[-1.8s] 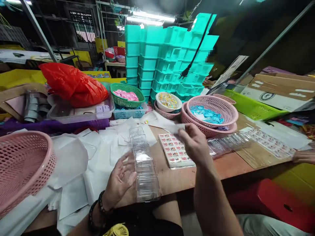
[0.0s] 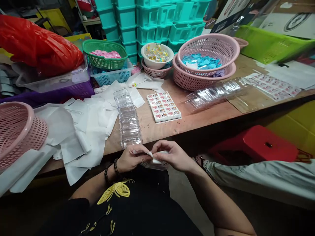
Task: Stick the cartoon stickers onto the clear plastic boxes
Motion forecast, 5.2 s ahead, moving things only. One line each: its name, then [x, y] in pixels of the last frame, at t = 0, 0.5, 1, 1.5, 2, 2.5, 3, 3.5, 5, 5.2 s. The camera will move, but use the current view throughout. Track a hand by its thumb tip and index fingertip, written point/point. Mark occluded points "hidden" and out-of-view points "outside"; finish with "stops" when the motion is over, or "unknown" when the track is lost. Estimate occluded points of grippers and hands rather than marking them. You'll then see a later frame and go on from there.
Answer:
cartoon sticker sheet: [154, 161] [134, 170] [132, 158] [132, 150] [132, 150] [132, 150] [133, 151] [134, 151] [121, 159] [129, 168]
cartoon cat sticker: hidden [142, 158] [133, 145] [125, 134] [125, 133] [125, 134] [126, 134] [128, 136] [125, 135] [125, 135]
left hand: [152, 159]/[150, 157] [134, 160]/[133, 168] [123, 150]/[127, 153] [123, 151]/[126, 150] [124, 150]/[127, 151] [124, 149]/[128, 150] [123, 149]/[127, 149] [124, 148]/[127, 149] [117, 149]/[116, 142] [130, 168]/[128, 158]
right hand: [153, 156]/[153, 154] [139, 167]/[134, 163] unknown

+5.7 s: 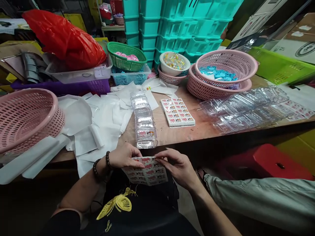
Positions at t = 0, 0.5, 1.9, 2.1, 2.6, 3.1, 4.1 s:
cartoon sticker sheet: [147, 171] [138, 161] [141, 141] [141, 141] [141, 141] [141, 139] [146, 155]
cartoon cat sticker: hidden [165, 151] [143, 108] stops
left hand: [145, 168]/[143, 165] [136, 151]/[134, 153] [135, 125]/[136, 125] [135, 125]/[136, 125] [136, 125]/[137, 125] [136, 125]/[137, 125] [146, 131]/[145, 134]
right hand: [159, 157]/[156, 158] [173, 149]/[169, 146] [145, 104]/[148, 107] [144, 103]/[148, 107] [145, 105]/[148, 107] [144, 114]/[147, 110] [154, 131]/[149, 134]

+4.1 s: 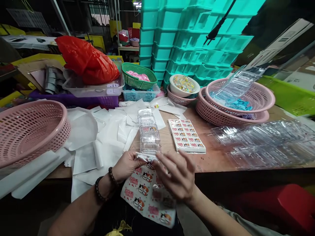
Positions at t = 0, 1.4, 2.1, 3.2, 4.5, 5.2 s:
cartoon sticker sheet: [149, 193] [149, 136] [149, 136] [146, 142] [145, 201] [158, 170]
cartoon cat sticker: [148, 157] [145, 112] stops
cartoon cat sticker: hidden hidden hidden hidden [153, 171] [150, 130]
left hand: [151, 162]/[150, 162] [141, 121]/[141, 125] [143, 120]/[139, 124] [137, 130]/[139, 139] [147, 190]/[142, 186] [153, 158]/[150, 158]
right hand: [160, 163]/[154, 166] [145, 109]/[150, 109] [147, 109]/[150, 109] [160, 139]/[161, 133] [161, 177]/[154, 173] [148, 132]/[147, 113]

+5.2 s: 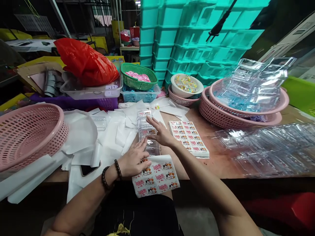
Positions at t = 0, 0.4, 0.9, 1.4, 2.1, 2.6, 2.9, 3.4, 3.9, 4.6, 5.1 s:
cartoon sticker sheet: [156, 176] [156, 176] [153, 173] [153, 174] [152, 176] [144, 193] [150, 204] [144, 209] [125, 196] [146, 208] [159, 231]
row of clear plastic boxes: [147, 134] [147, 134] [147, 134] [147, 134] [147, 134] [147, 134] [147, 141] [145, 132] stops
left hand: [151, 163]/[148, 163] [151, 164]/[148, 164] [146, 164]/[145, 165] [146, 164]/[143, 167] [145, 162]/[142, 165] [135, 174]/[133, 179] [139, 181]/[137, 188] [132, 190]/[130, 192] [128, 186]/[124, 182] [148, 201]/[142, 195] [160, 207]/[159, 210]
right hand: [146, 135]/[146, 115] [146, 133]/[147, 115] [153, 133]/[156, 137] [149, 135]/[152, 139] [148, 139]/[152, 141] [170, 148]/[165, 156] [157, 149]/[154, 150] [165, 153]/[172, 140] [158, 155]/[160, 139] [154, 214]/[155, 199] [175, 213]/[165, 209]

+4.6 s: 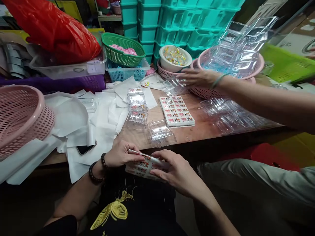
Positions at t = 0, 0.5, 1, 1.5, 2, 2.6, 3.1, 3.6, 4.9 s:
cartoon sticker sheet: [144, 167] [156, 179] [167, 168] [167, 162] [167, 162] [167, 161] [163, 166] [159, 175] [163, 156]
cartoon cat sticker: hidden [154, 160] [175, 145] [165, 141] stops
left hand: [145, 160]/[140, 158] [156, 163]/[156, 167] [158, 166]/[158, 167] [155, 164]/[157, 166] [154, 165]/[157, 166] [155, 163]/[158, 165] [157, 159]/[162, 158] [158, 169]/[155, 168] [153, 152]/[151, 153]
right hand: [151, 169]/[151, 159] [168, 165]/[159, 163] [183, 146]/[182, 148] [170, 138]/[175, 142] [169, 137]/[173, 140] [167, 138]/[173, 140] [171, 164]/[172, 159] [168, 168]/[170, 169] [158, 124]/[162, 126]

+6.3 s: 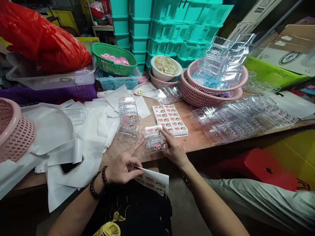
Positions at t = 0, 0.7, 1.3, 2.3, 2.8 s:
cartoon sticker sheet: [153, 180] [126, 165] [116, 201] [126, 191] [124, 195]
clear plastic box: [155, 138] [148, 125] stops
small clear plastic box: [127, 136] [127, 138] [124, 140] [121, 145] [121, 145]
cartoon cat sticker: [158, 146] [149, 130] stops
cartoon cat sticker: [152, 130] [147, 118] stops
left hand: [140, 171]/[140, 172] [125, 155]/[124, 157] [115, 186]/[111, 186] [126, 180]/[125, 175] [121, 185]/[123, 183]
right hand: [168, 144]/[159, 128] [135, 144]/[136, 143] [123, 156]/[119, 150] [130, 176]/[129, 170] [137, 185]/[127, 196]

